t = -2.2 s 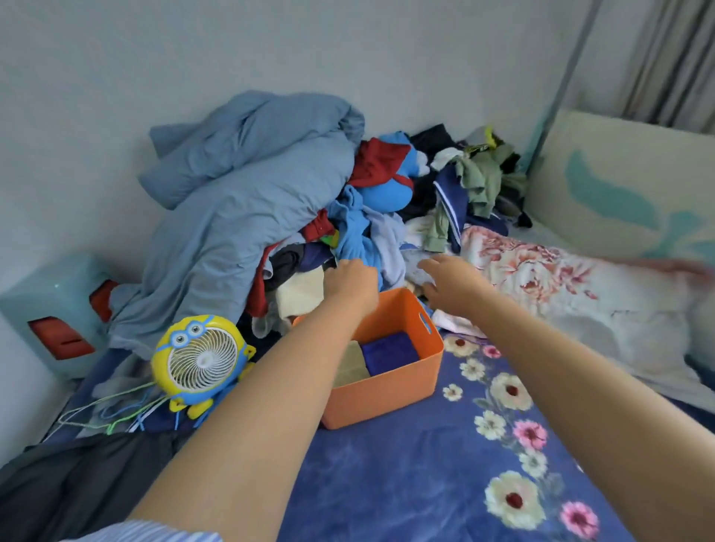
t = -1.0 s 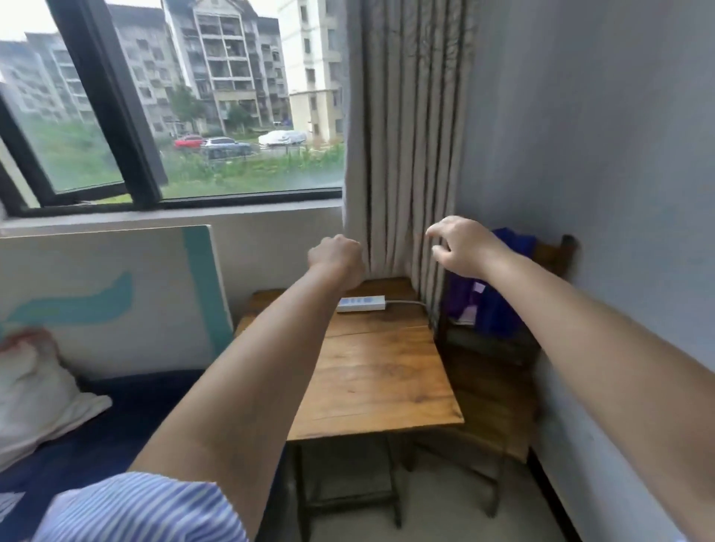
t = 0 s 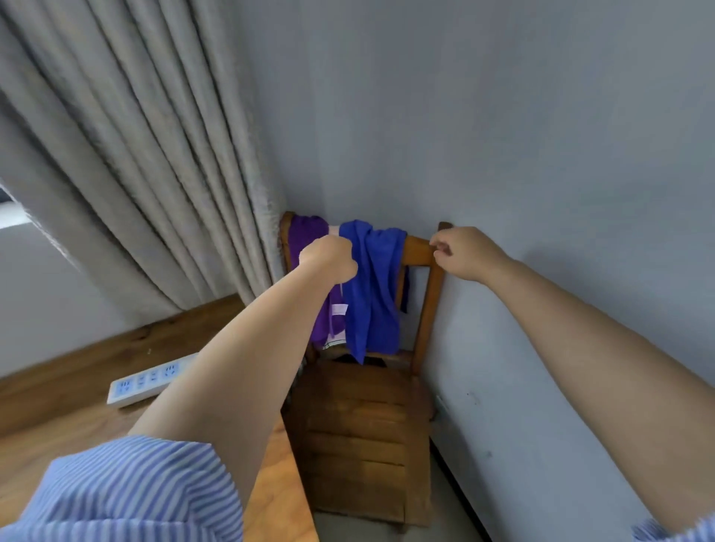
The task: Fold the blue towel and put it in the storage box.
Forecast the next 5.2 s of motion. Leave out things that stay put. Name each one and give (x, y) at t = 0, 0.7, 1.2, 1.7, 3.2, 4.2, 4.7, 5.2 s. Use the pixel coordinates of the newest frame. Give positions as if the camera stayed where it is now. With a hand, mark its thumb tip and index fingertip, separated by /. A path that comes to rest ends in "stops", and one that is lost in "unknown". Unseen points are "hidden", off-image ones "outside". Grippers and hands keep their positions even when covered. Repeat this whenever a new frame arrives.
blue towel: (374, 288) (368, 289) (373, 260) (268, 294) outside outside outside outside
left hand: (342, 258)/(339, 266) (347, 234)/(345, 247) (348, 204)/(353, 213) (151, 277)/(158, 273) outside outside outside outside
right hand: (437, 249)/(430, 241) (398, 239)/(394, 233) (407, 189)/(406, 195) (253, 226)/(252, 236) outside outside outside outside

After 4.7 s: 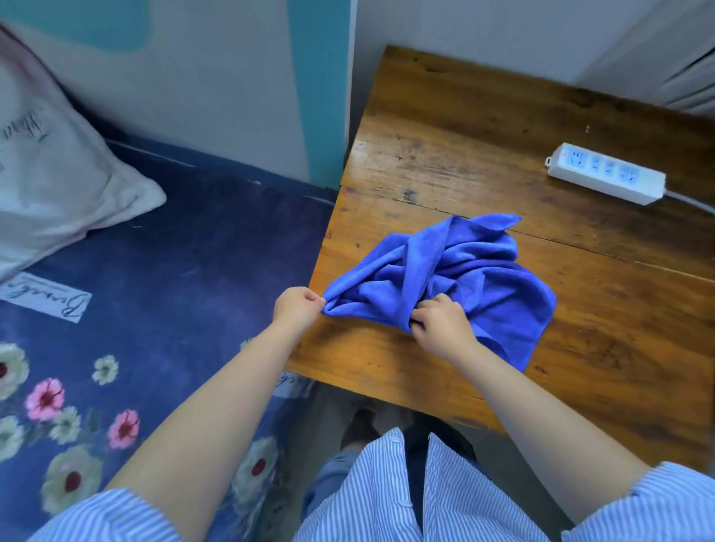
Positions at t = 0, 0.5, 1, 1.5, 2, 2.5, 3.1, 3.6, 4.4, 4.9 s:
blue towel: (449, 279) (452, 291) (458, 293) (464, 297) (532, 219) outside (461, 254) (455, 304) (465, 299) (464, 296)
left hand: (317, 302)/(323, 309) (319, 301)/(324, 310) (323, 304)/(328, 313) (331, 288)/(334, 289) (413, 64)/(435, 66) outside (336, 304)/(332, 302) (324, 359)/(323, 368) (377, 206)/(376, 202) (387, 198)/(387, 208)
right hand: (415, 314)/(411, 321) (406, 387)/(407, 375) (454, 363)/(440, 357) (546, 284)/(542, 287) outside outside (545, 348)/(544, 347) (544, 400)/(549, 401) (528, 210)/(523, 218) (515, 237)/(516, 235)

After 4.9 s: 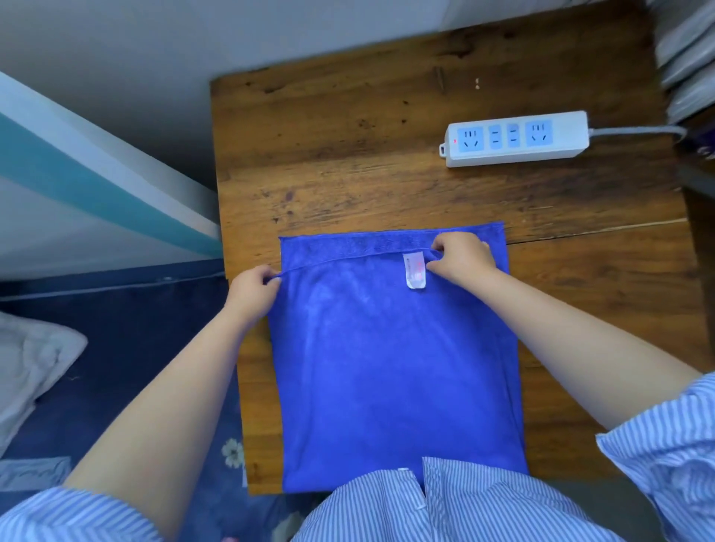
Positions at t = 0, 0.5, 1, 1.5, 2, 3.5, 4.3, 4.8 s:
blue towel: (397, 355) (399, 352) (400, 349) (399, 347) (400, 345) (372, 351) (323, 299) (342, 344)
left hand: (274, 277)/(281, 285) (292, 241)/(289, 247) (299, 236)/(294, 241) (287, 235)/(279, 244) (284, 235)/(275, 240) outside (145, 413)/(154, 401) (220, 447)/(216, 461)
right hand: (432, 261)/(434, 254) (481, 253)/(477, 248) (487, 234)/(482, 233) (496, 244)/(495, 233) (493, 225)/(512, 227) outside (509, 371)/(497, 356) (480, 428)/(486, 440)

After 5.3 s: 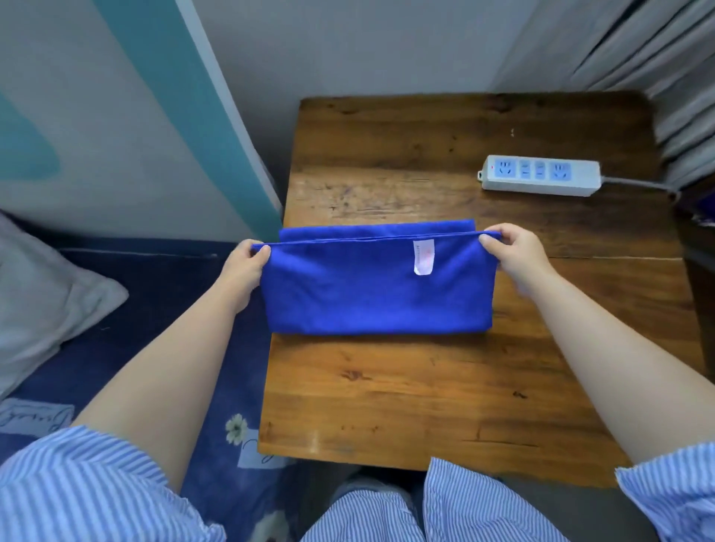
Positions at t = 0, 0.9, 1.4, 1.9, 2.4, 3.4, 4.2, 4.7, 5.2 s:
blue towel: (380, 282) (380, 281) (380, 274) (380, 274) (378, 273) (414, 271) (415, 273) (365, 291) (372, 290)
left hand: (267, 248)/(269, 254) (283, 227)/(277, 230) (351, 288)/(343, 270) (326, 300)/(309, 271) (357, 288)/(341, 254) (448, 260)/(438, 232) (434, 273)/(433, 241) (299, 289)/(309, 288) (324, 264)/(323, 259)
right hand: (478, 237)/(476, 240) (464, 218)/(465, 219) (390, 284)/(383, 272) (426, 301)/(435, 273) (464, 297)/(487, 280) (509, 262)/(510, 262) (479, 239)/(469, 227) (364, 294)/(360, 296) (344, 321)/(344, 300)

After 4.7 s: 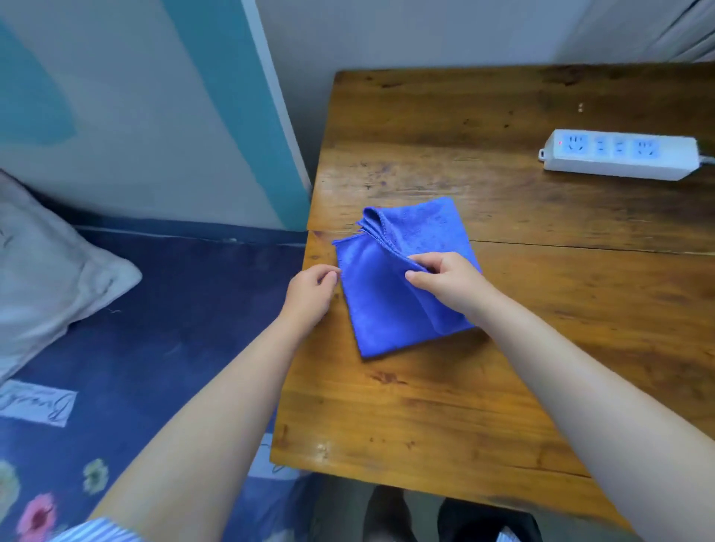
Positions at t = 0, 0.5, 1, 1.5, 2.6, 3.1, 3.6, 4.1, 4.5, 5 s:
blue towel: (408, 277) (413, 277) (401, 278) (394, 277) (397, 275) (404, 297) outside hidden hidden hidden
left hand: (329, 272)/(340, 273) (360, 245)/(357, 241) (344, 241)/(335, 228) (368, 281)/(349, 250) (400, 376)/(383, 334) (362, 371)/(369, 351) outside unknown
right hand: (409, 278)/(403, 282) (381, 311)/(380, 288) (373, 343)/(378, 336) (438, 286)/(434, 254) (460, 311)/(449, 319) (477, 292)/(445, 288) outside unknown

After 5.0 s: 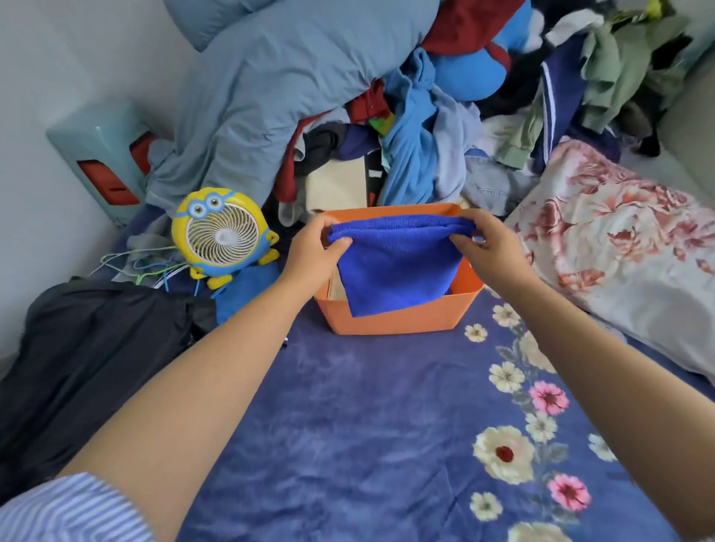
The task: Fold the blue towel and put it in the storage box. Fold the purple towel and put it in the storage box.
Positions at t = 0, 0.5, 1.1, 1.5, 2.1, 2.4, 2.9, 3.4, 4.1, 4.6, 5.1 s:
blue towel: (398, 263) (412, 243) (418, 275) (415, 276) (421, 276) (421, 276) (421, 276) (421, 276) hidden hidden hidden
left hand: (343, 237)/(341, 228) (382, 228)/(384, 231) (392, 253)/(389, 259) (394, 254)/(386, 254) (390, 263)/(389, 258) (390, 259)/(391, 250) (395, 170)/(393, 164) (463, 224)/(450, 213) unknown
right hand: (452, 236)/(447, 218) (445, 217)/(446, 213) (438, 249)/(445, 246) (422, 270)/(429, 257) (421, 271)/(430, 258) (429, 260)/(428, 253) (465, 160)/(451, 152) (629, 210)/(588, 177) unknown

